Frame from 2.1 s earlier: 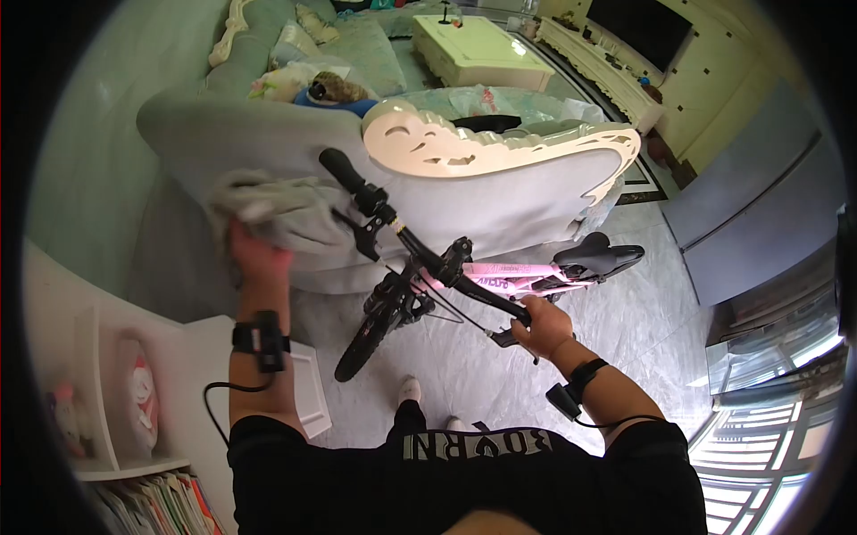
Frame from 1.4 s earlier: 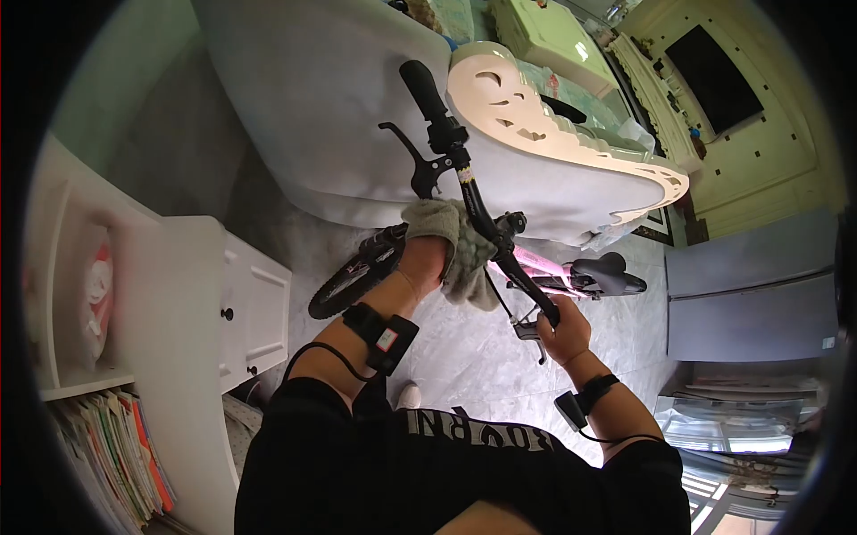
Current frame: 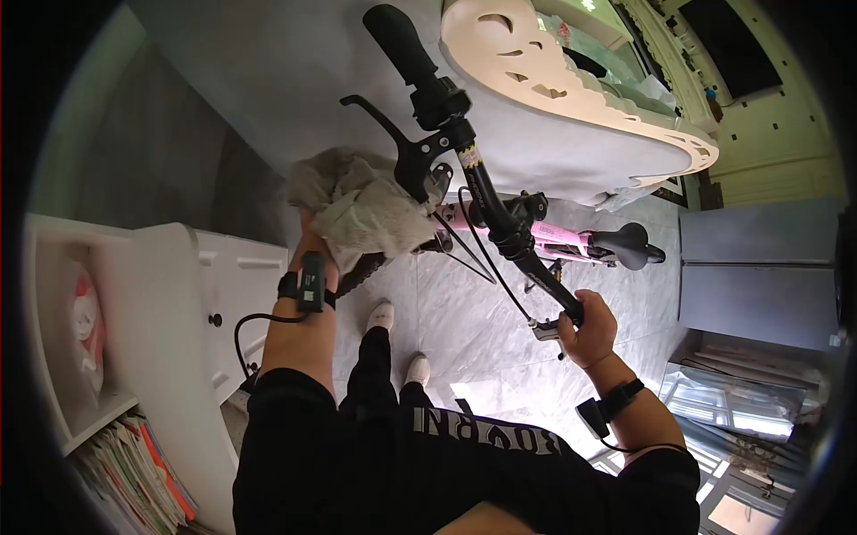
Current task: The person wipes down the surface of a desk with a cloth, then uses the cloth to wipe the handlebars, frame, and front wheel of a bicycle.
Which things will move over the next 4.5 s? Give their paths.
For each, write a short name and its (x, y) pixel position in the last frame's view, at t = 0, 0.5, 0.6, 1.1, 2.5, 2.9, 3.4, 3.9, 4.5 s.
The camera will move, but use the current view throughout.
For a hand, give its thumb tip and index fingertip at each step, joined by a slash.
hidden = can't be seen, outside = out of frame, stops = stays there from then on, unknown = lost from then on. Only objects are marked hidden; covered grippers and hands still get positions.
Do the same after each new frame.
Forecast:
grey cloth: (359, 207) (404, 204) (433, 201) (402, 211) (425, 215) (420, 211) (408, 201) (396, 191) (423, 208)
left hand: (369, 205)/(373, 201) (429, 198)/(427, 186) (442, 201)/(443, 185) (394, 157)/(395, 145) (468, 175)/(469, 169) (438, 195)/(442, 188) (456, 190)/(459, 181) (454, 189)/(456, 178) (446, 206)/(449, 200)

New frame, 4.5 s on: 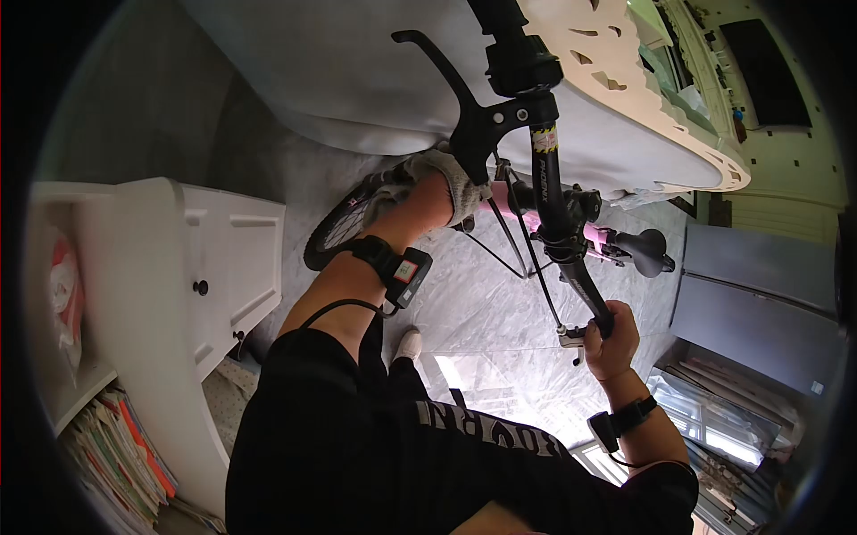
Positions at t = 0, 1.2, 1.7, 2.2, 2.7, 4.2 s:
grey cloth: (449, 181) (382, 172) (379, 177) (404, 237) (401, 197) (413, 242)
pink and black bicycle: (522, 203) (506, 199) stops
left hand: (475, 182)/(478, 176) (440, 168)/(433, 148) (436, 170)/(430, 151) (426, 261)/(427, 243) (433, 218)/(432, 213) (479, 214)/(462, 203)

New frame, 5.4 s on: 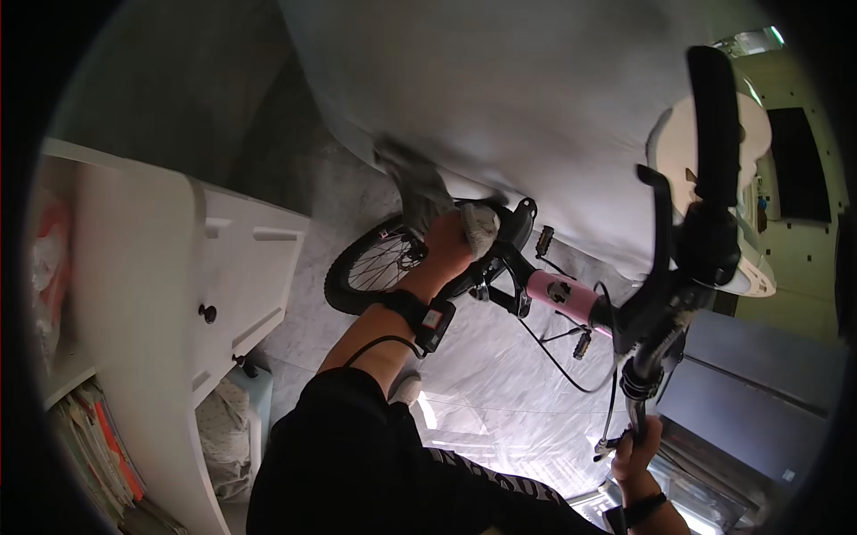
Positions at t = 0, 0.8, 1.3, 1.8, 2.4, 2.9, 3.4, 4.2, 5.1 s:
grey cloth: (442, 203) (426, 208) (465, 227) (451, 380) (456, 317) (459, 309) (446, 295) (452, 299) (487, 285)
pink and black bicycle: (562, 294) (581, 313) (563, 298) (563, 295) (566, 293) (563, 293) (563, 292) (566, 296) (567, 300)
left hand: (482, 229)/(475, 218) (430, 222)/(432, 219) (499, 246)/(499, 230) (463, 377)/(474, 379) (481, 308)/(488, 313) (471, 292)/(483, 294) (455, 313)/(459, 296) (434, 320)/(440, 307) (484, 293)/(483, 279)

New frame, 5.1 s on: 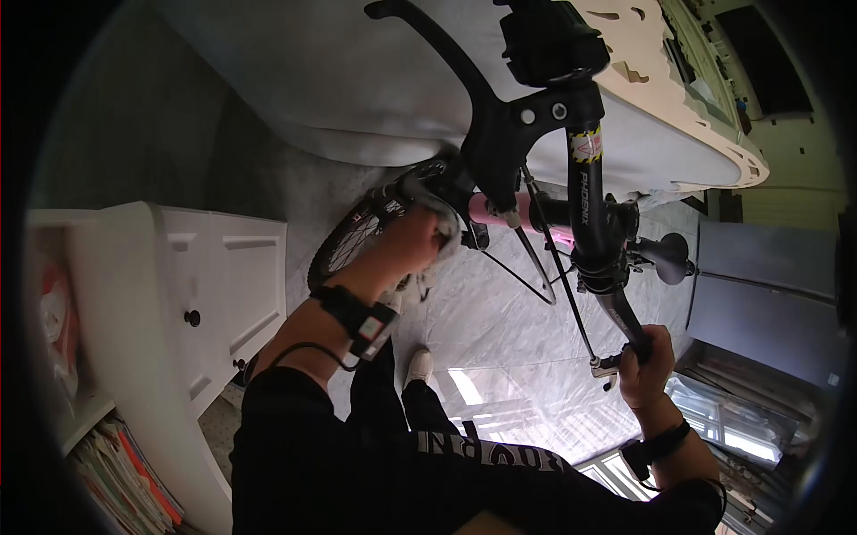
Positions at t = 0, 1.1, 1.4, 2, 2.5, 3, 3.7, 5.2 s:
grey cloth: (435, 225) (462, 232) (446, 224) (447, 246) (353, 231) (404, 206) (470, 177) (438, 235)
pink and black bicycle: (516, 214) (532, 212) (518, 211) (511, 210) (517, 212) (522, 212) (531, 213) (556, 240)
left hand: (434, 233)/(431, 221) (444, 234)/(442, 226) (441, 238)/(443, 230) (442, 251)/(451, 233) (306, 182)/(331, 173) (452, 180)/(456, 176) (464, 194)/(467, 195) (466, 241)/(463, 226)

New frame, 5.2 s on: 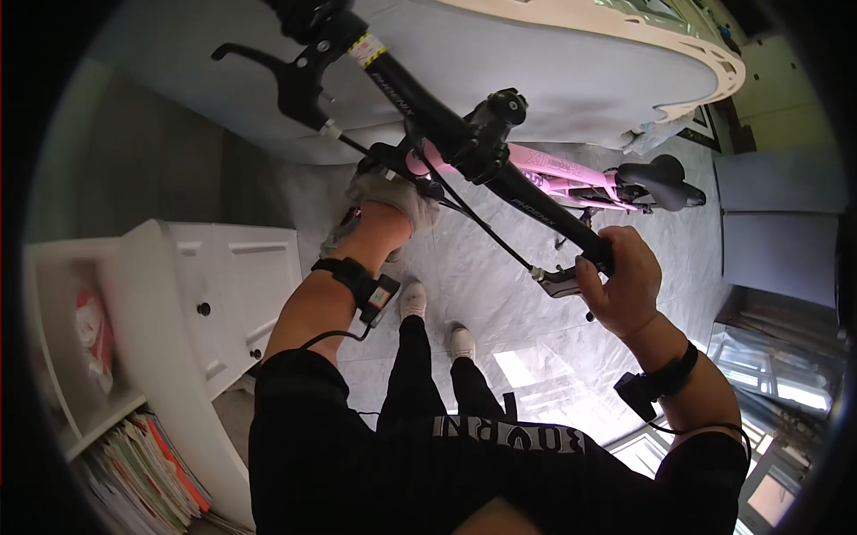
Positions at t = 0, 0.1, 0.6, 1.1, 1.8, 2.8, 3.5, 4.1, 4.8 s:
grey cloth: (396, 198) (400, 204) (400, 188) (395, 193) (388, 196) (424, 280) (405, 244) (399, 231) (392, 217)
pink and black bicycle: (462, 158) (464, 153) (475, 151) (480, 149) (478, 158) (459, 161) (432, 157) (459, 151) (536, 146)
left hand: (422, 198)/(420, 186) (415, 200)/(417, 180) (417, 190)/(424, 161) (416, 197)/(422, 166) (421, 196)/(422, 165) (396, 242)/(411, 241) (395, 243)/(396, 236) (385, 207)/(395, 199) (397, 209)/(407, 202)
right hand: (581, 262)/(602, 238) (582, 262)/(604, 238) (582, 264)/(605, 242) (581, 264)/(606, 243) (582, 263)/(606, 240) (582, 265)/(601, 235) (588, 270)/(603, 235) (595, 270)/(618, 243) (654, 266)/(658, 255)

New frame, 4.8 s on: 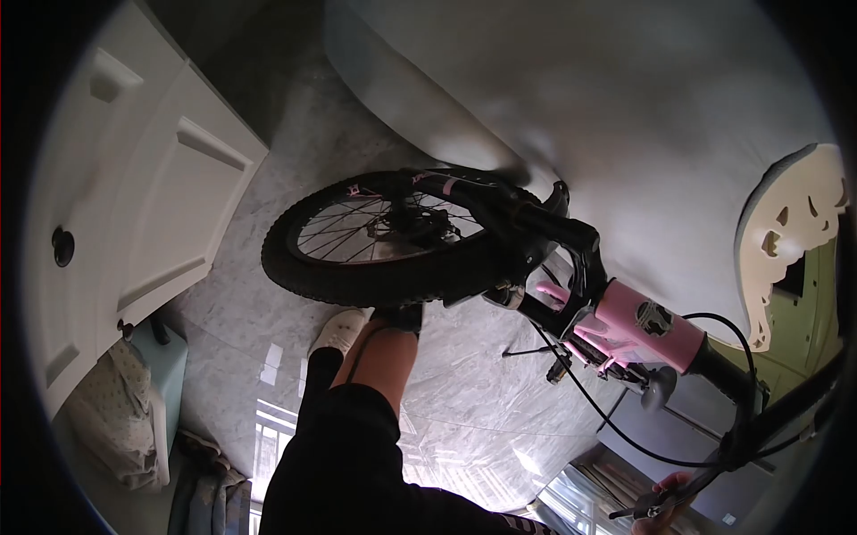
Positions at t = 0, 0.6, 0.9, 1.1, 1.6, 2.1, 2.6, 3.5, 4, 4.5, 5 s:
grey cloth: (408, 243) (417, 232) (417, 249) (491, 313) (345, 373) (344, 259) (355, 125) (418, 162) (431, 169) (471, 234) (429, 367)
pink and black bicycle: (636, 324) (643, 330) (646, 329) (638, 324) (624, 314) (621, 314) (620, 319) (626, 335) (621, 324) (634, 324) (651, 336)
left hand: (423, 240)/(439, 240) (444, 254)/(461, 256) (462, 265)/(481, 268) (473, 279)/(495, 286) (294, 344)/(338, 310) (337, 280)/(345, 262) (356, 105)/(376, 111) (420, 175)/(420, 173) (476, 179)/(470, 184) (481, 209)/(514, 230) (448, 358)/(468, 369)
right hand: (675, 495)/(673, 482) (673, 485)/(674, 471) (674, 490)/(676, 473) (669, 496)/(673, 476) (667, 494)/(672, 476) (663, 492)/(672, 474) (663, 491)/(671, 474) (653, 499)/(669, 479) (666, 496)/(668, 478) (665, 493)/(671, 481) (658, 491)/(678, 475)

